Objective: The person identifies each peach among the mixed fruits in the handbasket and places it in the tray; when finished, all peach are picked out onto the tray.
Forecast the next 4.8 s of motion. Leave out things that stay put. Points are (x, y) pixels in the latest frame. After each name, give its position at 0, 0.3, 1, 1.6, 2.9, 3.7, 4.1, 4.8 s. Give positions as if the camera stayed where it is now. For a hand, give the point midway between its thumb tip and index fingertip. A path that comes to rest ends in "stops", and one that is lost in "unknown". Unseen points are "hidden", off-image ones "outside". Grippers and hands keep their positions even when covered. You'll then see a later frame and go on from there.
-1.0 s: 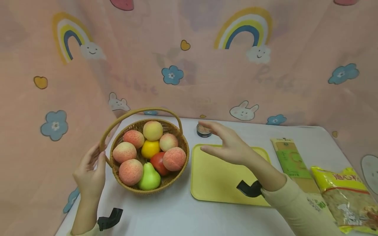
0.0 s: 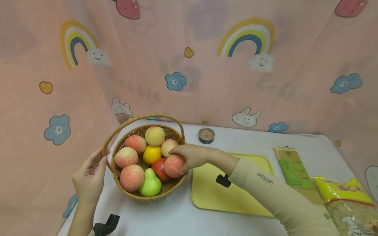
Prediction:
pink peach: (175, 166) (175, 166) (176, 161) (215, 150) (211, 157) stops
left hand: (112, 151) (112, 152) (122, 165) stops
right hand: (180, 162) (180, 163) (181, 159) (219, 149) (216, 155) (212, 144) (192, 141) (157, 126)

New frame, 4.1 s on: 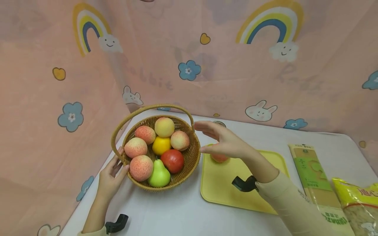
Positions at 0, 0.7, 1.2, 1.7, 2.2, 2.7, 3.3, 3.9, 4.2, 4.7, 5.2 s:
yellow peach with red blush: (164, 127) (164, 127) (163, 127) (163, 127) (163, 127) (162, 127) (156, 126) (168, 137) (199, 139) (241, 144) (248, 153)
right hand: (202, 136) (167, 118) (170, 117) (171, 120) (170, 122) (169, 123) (162, 123) (174, 135) (205, 138) (247, 143) (253, 151)

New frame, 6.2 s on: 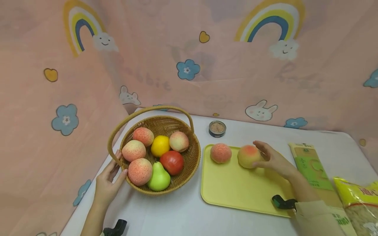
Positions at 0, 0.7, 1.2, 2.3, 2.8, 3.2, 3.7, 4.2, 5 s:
reddish pink peach: (143, 137) (143, 137) (143, 137) (143, 137) (143, 137) (142, 136) (142, 135) (146, 132) (154, 144)
right hand: (257, 151) (239, 142) (200, 138) (149, 128) (149, 132) (149, 135) (148, 136) (152, 131) (159, 143)

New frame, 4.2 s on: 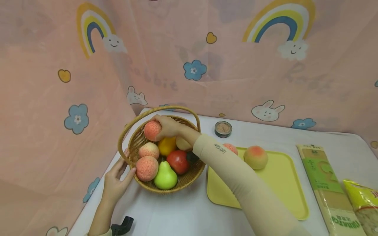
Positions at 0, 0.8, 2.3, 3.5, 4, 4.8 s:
reddish pink peach: (153, 131) (161, 143) (289, 155) (286, 162) stops
right hand: (158, 131) (166, 142) (291, 153) (289, 161) (292, 152) (241, 146)

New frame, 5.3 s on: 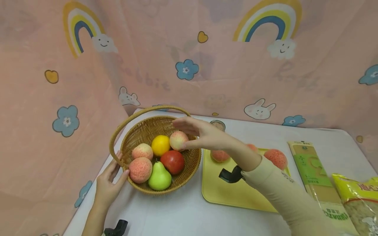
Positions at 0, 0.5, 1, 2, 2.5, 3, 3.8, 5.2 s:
pink peach: (141, 170) (141, 170) (141, 170) (141, 170) (143, 158) (161, 152) (225, 160) (225, 179)
right hand: (182, 134) (151, 138) (143, 159) (145, 170) (148, 157) (165, 151) (230, 159) (231, 175)

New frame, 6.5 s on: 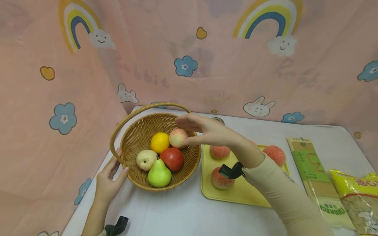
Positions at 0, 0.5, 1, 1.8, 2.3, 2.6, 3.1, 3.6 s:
pale cream and pink peach: (146, 160) (146, 160) (146, 160) (145, 161) (145, 161) (143, 161) (141, 157) (144, 147)
right hand: (185, 131) (151, 128) (147, 149) (149, 157) (149, 158) (147, 159) (146, 157) (149, 147)

